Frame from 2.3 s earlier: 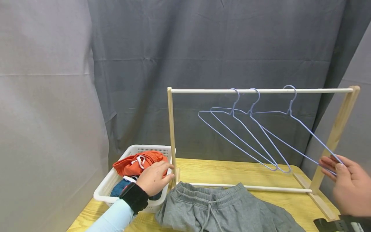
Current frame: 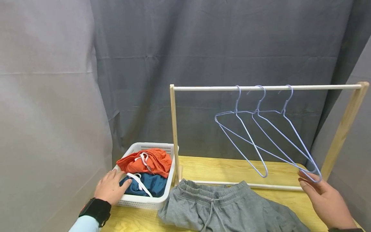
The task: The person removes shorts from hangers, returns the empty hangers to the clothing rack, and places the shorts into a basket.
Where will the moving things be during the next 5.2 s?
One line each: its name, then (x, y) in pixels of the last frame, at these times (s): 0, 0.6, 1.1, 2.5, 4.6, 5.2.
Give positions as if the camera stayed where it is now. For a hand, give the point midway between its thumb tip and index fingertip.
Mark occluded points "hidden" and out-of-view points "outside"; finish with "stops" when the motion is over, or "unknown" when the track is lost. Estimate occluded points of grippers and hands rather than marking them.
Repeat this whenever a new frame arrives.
gray drawstring shorts: (226, 208) (226, 208) (226, 208) (222, 208) (213, 206) (205, 188)
right hand: (300, 175) (277, 177) (251, 182) (214, 202) (219, 194) (210, 171)

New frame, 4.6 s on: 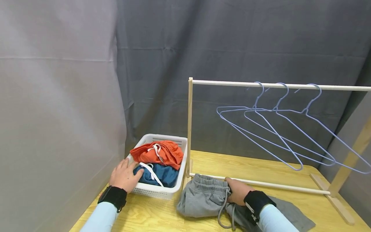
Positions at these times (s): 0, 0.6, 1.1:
gray drawstring shorts: (223, 202) (217, 184) hidden
right hand: (229, 190) (223, 168) unknown

